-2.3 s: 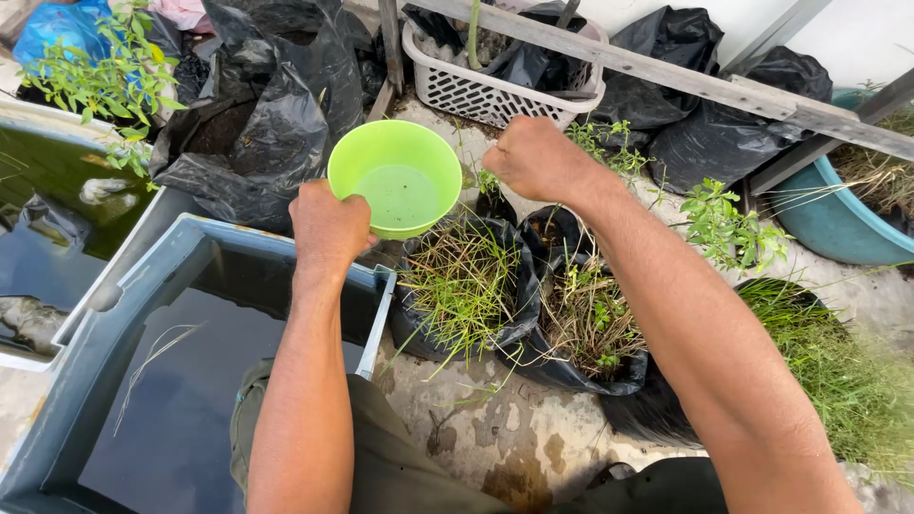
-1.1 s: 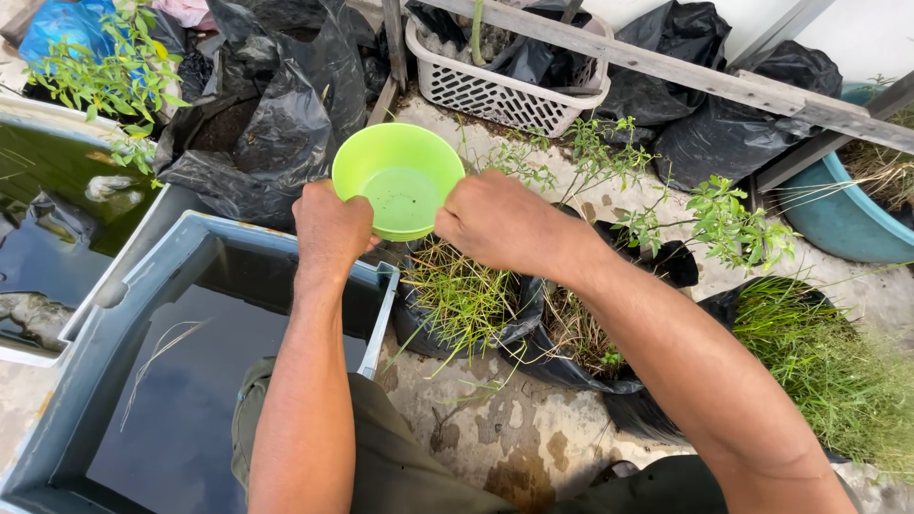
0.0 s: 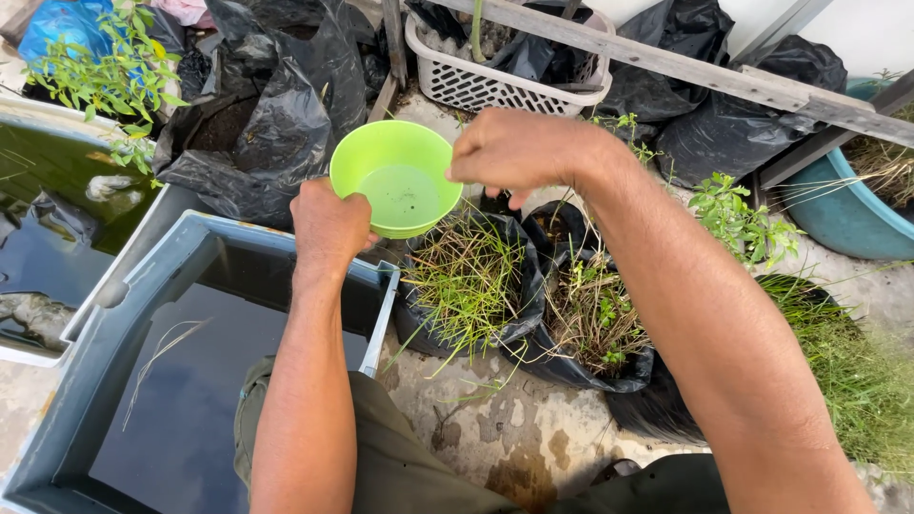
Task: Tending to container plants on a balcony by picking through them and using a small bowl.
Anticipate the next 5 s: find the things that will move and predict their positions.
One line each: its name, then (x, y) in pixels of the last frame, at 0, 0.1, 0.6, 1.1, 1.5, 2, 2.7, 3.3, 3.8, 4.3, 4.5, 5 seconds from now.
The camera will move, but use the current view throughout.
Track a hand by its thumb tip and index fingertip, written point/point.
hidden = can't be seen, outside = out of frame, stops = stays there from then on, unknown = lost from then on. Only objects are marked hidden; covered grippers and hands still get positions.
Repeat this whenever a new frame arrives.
lime green plastic bowl: (396, 178) (398, 178) (404, 180) (427, 180) (427, 189) (399, 179) stops
left hand: (352, 200)/(366, 192) (353, 199)/(364, 193) (360, 202)/(367, 195) (378, 201)/(380, 191) (379, 208)/(384, 206) (353, 199)/(370, 191) (347, 198)/(361, 191) (351, 204)/(366, 191) stops
right hand: (451, 173)/(457, 177) (455, 205)/(462, 212) (487, 197)/(491, 191) (409, 207)/(432, 214) (400, 223)/(426, 225) (474, 143)/(498, 167) (446, 107)/(465, 140) (499, 126)/(516, 146) (523, 176)/(551, 192) (471, 146)/(501, 170) (470, 125)/(496, 150) (437, 180)/(481, 213)

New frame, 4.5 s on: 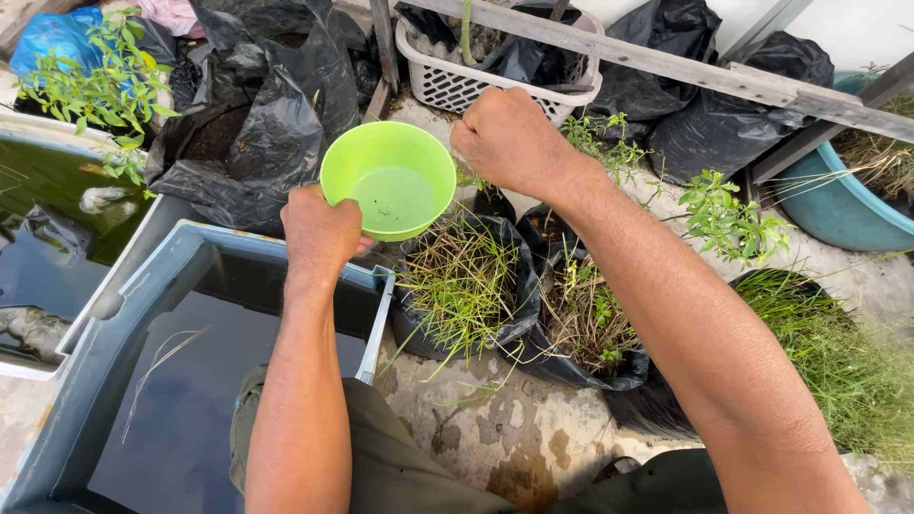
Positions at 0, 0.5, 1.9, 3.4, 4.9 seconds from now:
lime green plastic bowl: (388, 180) (386, 180) (422, 191) (399, 181) (405, 184)
left hand: (343, 207)/(362, 197) (343, 207)/(360, 199) (375, 211)/(386, 207) (354, 206)/(366, 198) (359, 206)/(370, 204)
right hand: (460, 127)/(485, 151) (428, 182)/(472, 214) (410, 213)/(431, 215) (492, 113)/(512, 131) (517, 205)/(547, 206)

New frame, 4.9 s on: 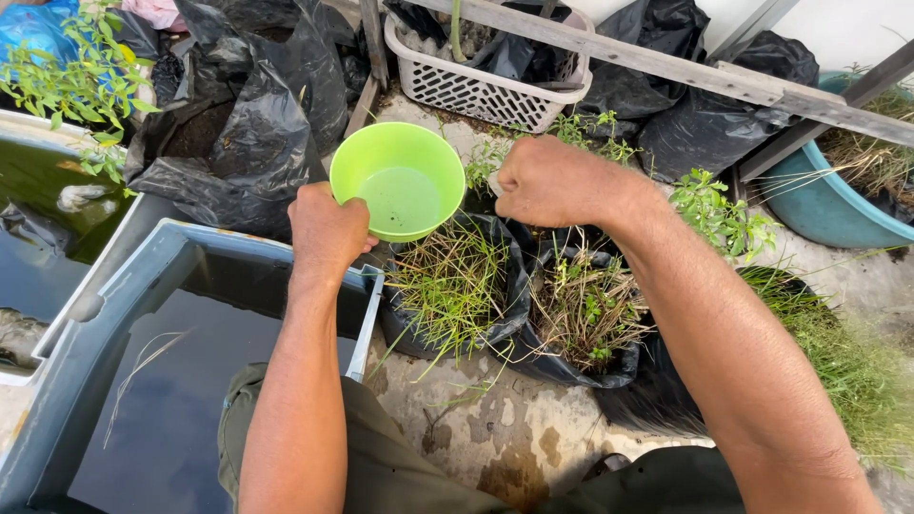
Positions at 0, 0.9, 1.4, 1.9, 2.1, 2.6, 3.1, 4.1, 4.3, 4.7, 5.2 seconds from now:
lime green plastic bowl: (398, 181) (399, 180) (413, 188) (430, 196) (433, 197) (409, 182) (396, 166) (395, 157) (383, 157) stops
left hand: (352, 203)/(363, 202) (354, 203)/(363, 200) (367, 208)/(375, 200) (378, 213)/(389, 211) (381, 214)/(393, 218) (366, 204)/(377, 197) (355, 191)/(371, 191) (352, 188)/(363, 175) (338, 190)/(355, 182) stops
right hand: (512, 202)/(541, 204) (471, 237)/(480, 238) (405, 208)/(419, 202) (384, 251)/(392, 255) (393, 248)/(403, 244) (458, 160)/(472, 171) (427, 143)/(443, 160) (471, 188)/(489, 210) (459, 164)/(480, 178) (414, 231)/(438, 242) (493, 242)/(494, 229)

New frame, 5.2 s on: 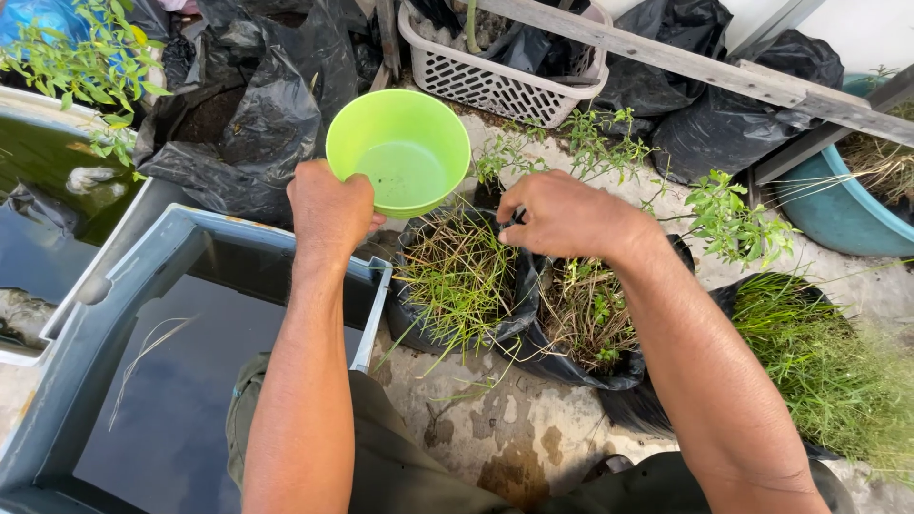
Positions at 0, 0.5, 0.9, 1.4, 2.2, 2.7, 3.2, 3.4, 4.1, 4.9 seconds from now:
lime green plastic bowl: (398, 153) (399, 156) (412, 164) (425, 170) (399, 166) (399, 168) (403, 170) (402, 169) (397, 168) (413, 173)
left hand: (354, 184)/(364, 173) (355, 185)/(365, 177) (371, 186)/(383, 180) (377, 191)/(386, 194) (351, 190)/(364, 185) (351, 191)/(364, 186) (358, 192)/(367, 189) (356, 191)/(366, 187) (354, 190)/(366, 187) (371, 192)/(384, 188)
right hand: (506, 238)/(507, 225) (488, 205)/(485, 188) (404, 156)/(421, 152) (386, 215)/(392, 222) (473, 106)/(489, 134) (446, 203)/(478, 243) (516, 172)/(553, 207) (507, 151)/(536, 188) (476, 287)/(458, 248) (426, 170)/(434, 159)

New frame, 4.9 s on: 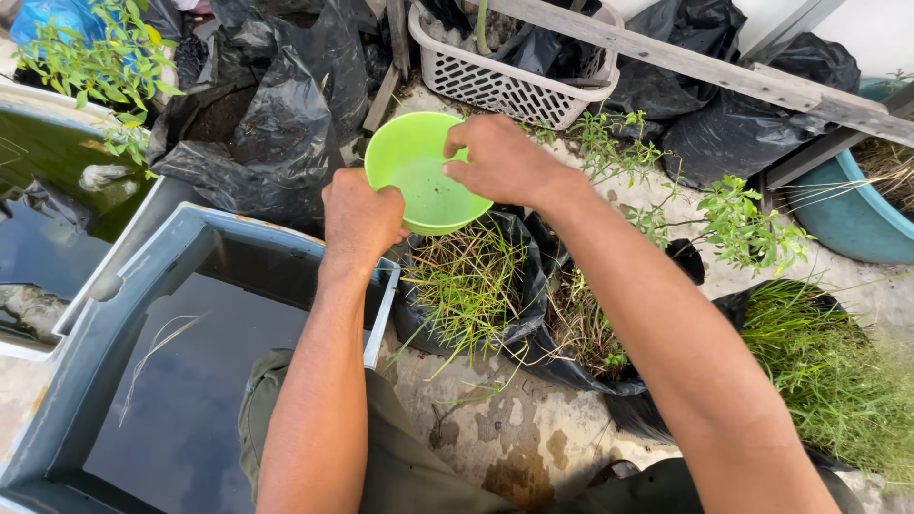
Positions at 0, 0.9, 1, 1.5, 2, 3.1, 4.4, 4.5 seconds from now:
lime green plastic bowl: (430, 173) (438, 173) (433, 171) (412, 162) (413, 163) (417, 166) (424, 168) (425, 169)
left hand: (388, 191)/(401, 188) (396, 190)/(404, 189) (391, 189)/(394, 191) (366, 184)/(376, 181) (366, 186)/(377, 185) (372, 188)/(381, 186) (379, 187)/(387, 182) (381, 188)/(393, 181)
right hand: (444, 170)/(451, 159) (432, 155)/(451, 175) (462, 140)/(478, 165) (478, 107)/(499, 148) (498, 206)/(541, 229) (463, 175)/(502, 204) (476, 161)/(479, 153) (449, 158)/(454, 152)

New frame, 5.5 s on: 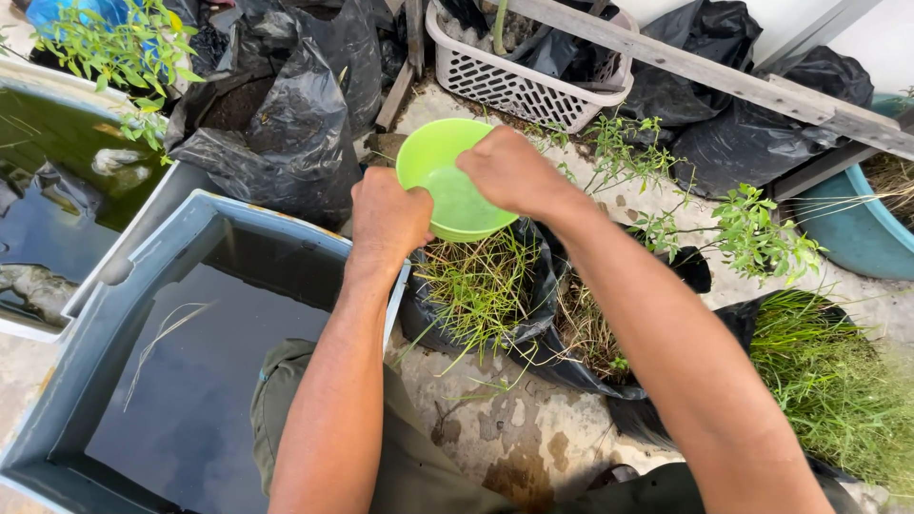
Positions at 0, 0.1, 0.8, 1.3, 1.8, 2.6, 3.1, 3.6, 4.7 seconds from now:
lime green plastic bowl: (458, 180) (451, 177) (424, 165) (434, 168) (432, 169) (435, 172) (433, 171) (435, 172) (480, 190)
left hand: (413, 192)/(420, 193) (405, 190)/(404, 190) (376, 187)/(380, 182) (389, 186)/(390, 180) (387, 188)/(392, 186) (390, 191)/(392, 189) (388, 191)/(394, 186) (388, 190)/(394, 187) (429, 200)/(427, 197)
right hand: (466, 158)/(484, 185) (490, 152)/(515, 184) (504, 131)/(525, 165) (548, 154)/(572, 180) (470, 151)/(500, 178) (498, 154)/(516, 183) (544, 191)/(567, 217) (519, 170)/(531, 170) (435, 220)/(441, 221)

